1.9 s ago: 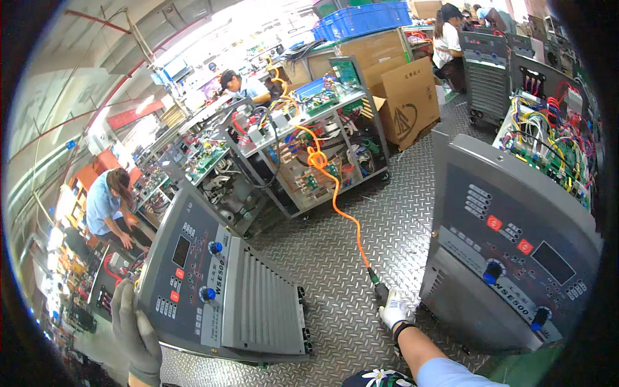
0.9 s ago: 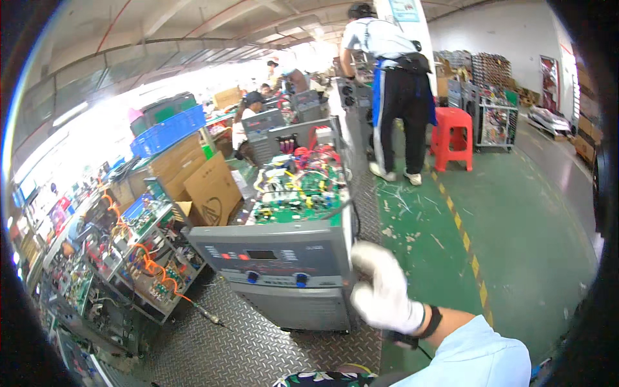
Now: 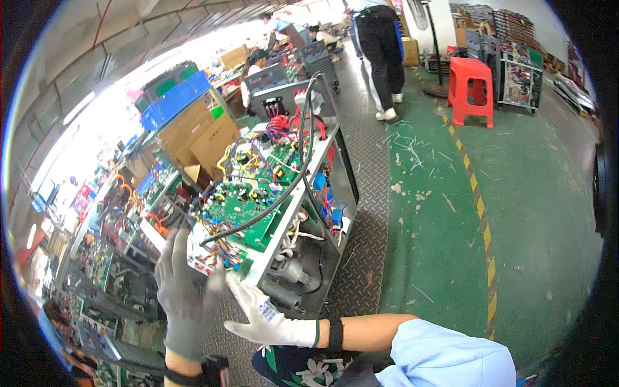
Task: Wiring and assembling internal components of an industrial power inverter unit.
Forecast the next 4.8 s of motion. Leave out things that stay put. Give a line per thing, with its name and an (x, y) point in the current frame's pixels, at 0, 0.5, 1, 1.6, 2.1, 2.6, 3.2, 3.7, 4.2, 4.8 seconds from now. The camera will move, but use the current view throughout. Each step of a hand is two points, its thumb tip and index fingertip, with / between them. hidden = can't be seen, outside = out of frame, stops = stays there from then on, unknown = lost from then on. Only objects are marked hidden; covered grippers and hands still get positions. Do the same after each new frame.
gray inverter unit with exposed circuit boards: (266, 208) (234, 236) (205, 263) (177, 263) (178, 245) (183, 249) (171, 258) hidden hidden hidden
left hand: (209, 275)/(178, 241) (142, 293)/(128, 270) (122, 305)/(111, 294) (121, 325)/(113, 319) (142, 362)/(127, 350) (153, 337)/(155, 332) (232, 190)/(218, 207) (221, 156)/(218, 170) (229, 123)/(228, 131) (188, 137)/(188, 141)
right hand: (230, 322)/(230, 277) (327, 199)/(333, 166) (260, 113)/(271, 89) (262, 136)/(271, 134) (249, 165)/(256, 151) (542, 339)/(543, 337) (432, 115)/(432, 123) (419, 107)/(421, 107) (336, 71)/(342, 76) (275, 61)/(283, 57)

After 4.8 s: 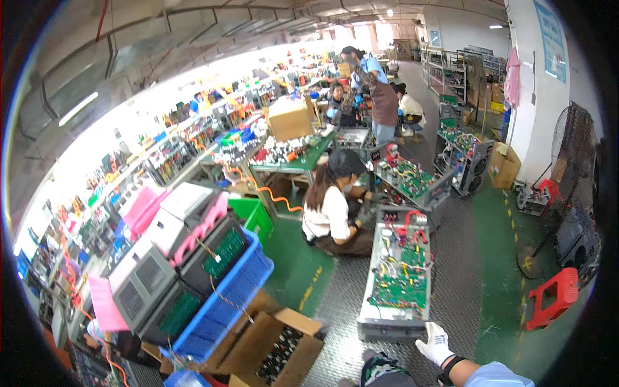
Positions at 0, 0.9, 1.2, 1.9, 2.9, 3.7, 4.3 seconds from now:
blue tray with zip ties and cutters: (184, 380) (184, 380) (184, 380) (184, 380) (195, 385) (176, 386) outside
right hand: (417, 343)/(430, 325) (372, 331)/(378, 326) (387, 326)/(388, 319) (280, 378)/(283, 371) (219, 376)/(224, 378) (197, 376)/(199, 378) outside

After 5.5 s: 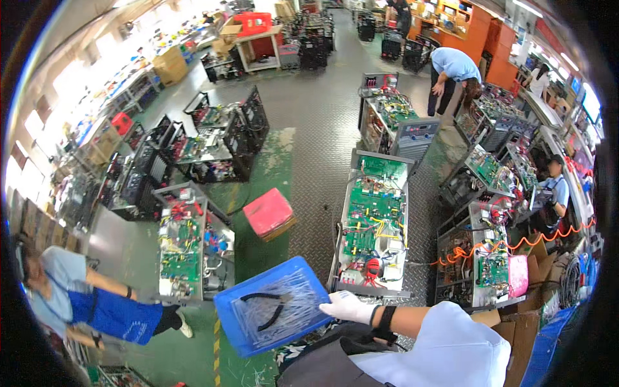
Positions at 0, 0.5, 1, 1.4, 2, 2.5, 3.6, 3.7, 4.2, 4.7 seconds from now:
gray inverter unit with exposed circuit boards: (374, 224) (374, 224) (374, 224) (374, 224) (374, 224) (374, 224) (374, 224) (374, 224) (375, 239) (356, 228)
blue tray with zip ties and cutters: (274, 306) (251, 241) (272, 193) (296, 141) (311, 128) (323, 150) (321, 179) stops
thick black power cable: (337, 247) (337, 247) (337, 247) (314, 246) (269, 317) (322, 319) stops
left hand: (258, 370)/(253, 368) (215, 263)/(218, 265) (234, 197)/(236, 199) (263, 139)/(265, 139) (281, 128)/(282, 129) (294, 152)/(298, 147) (329, 169)/(334, 166) (340, 172)/(349, 165) (368, 174)/(375, 173) (343, 188)/(352, 185)
right hand: (321, 306)/(331, 308) (287, 273)/(297, 282) (326, 233)/(340, 236) (311, 235)/(316, 247) (263, 271)/(264, 283) (313, 269)/(313, 287) (325, 290)/(329, 297) (311, 281)/(315, 288) (253, 253)/(252, 258) (308, 244)/(317, 253)

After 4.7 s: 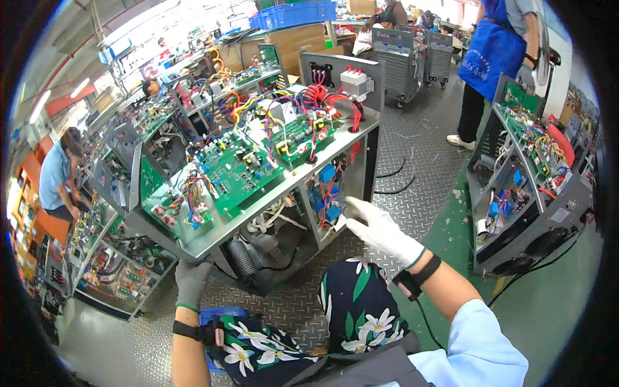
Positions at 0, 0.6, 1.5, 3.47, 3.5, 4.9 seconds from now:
gray inverter unit with exposed circuit boards: (266, 179) (280, 162) (271, 148) (384, 161) (384, 160) (380, 148)
left hand: (208, 262)/(197, 250) (225, 257)/(201, 236) (173, 192)/(184, 182) (270, 222)/(271, 219) (272, 223)/(273, 218) (228, 272)/(229, 273)
right hand: (351, 226)/(351, 205) (231, 294)/(236, 241) (211, 259)/(222, 206) (513, 165)/(504, 158) (512, 164)/(509, 157) (467, 198)/(506, 159)

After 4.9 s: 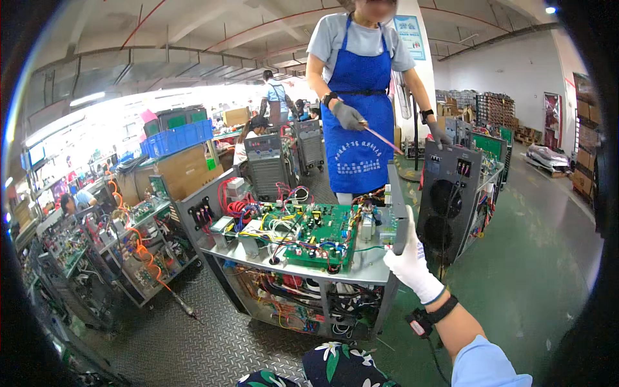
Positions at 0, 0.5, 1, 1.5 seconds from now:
gray inverter unit with exposed circuit boards: (295, 252) (301, 250) (283, 244) (289, 248)
left hand: outside (191, 309)/(186, 301) (220, 268)/(219, 263) (218, 272)/(218, 270)
right hand: (395, 251)/(410, 205) (408, 269)/(413, 247) (417, 286)/(422, 268) (422, 270)/(432, 254)

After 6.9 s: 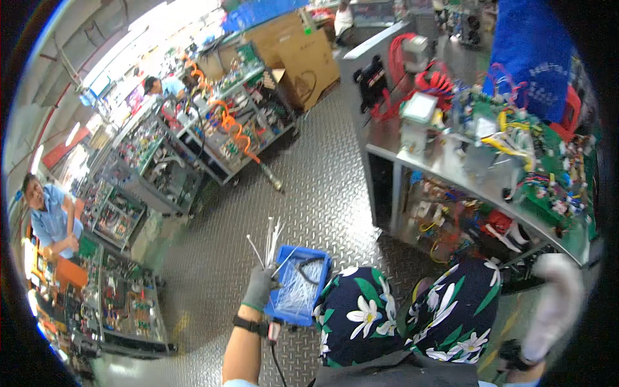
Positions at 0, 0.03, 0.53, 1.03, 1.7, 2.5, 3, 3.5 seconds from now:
bunch of white zip ties: (271, 250) (274, 243) (428, 249) (417, 292) (408, 318) (431, 259) (377, 223) (409, 246)
thin red and yellow wires: hidden hidden hidden hidden (472, 263) (472, 263) (443, 250) (432, 270)
left hand: (274, 265)/(279, 269) (278, 261)/(284, 263) (407, 285)/(406, 274) (412, 320)/(416, 321) (418, 320)/(427, 325) (436, 273)/(438, 253) (397, 237)/(397, 236) (412, 256)/(410, 250)
right hand: (506, 314)/(516, 266) (506, 314)/(516, 266) (402, 269)/(391, 260) (404, 305)/(379, 304) (434, 284)/(412, 274) (508, 266)/(509, 248) (448, 266)/(457, 254) (429, 293)/(429, 290)

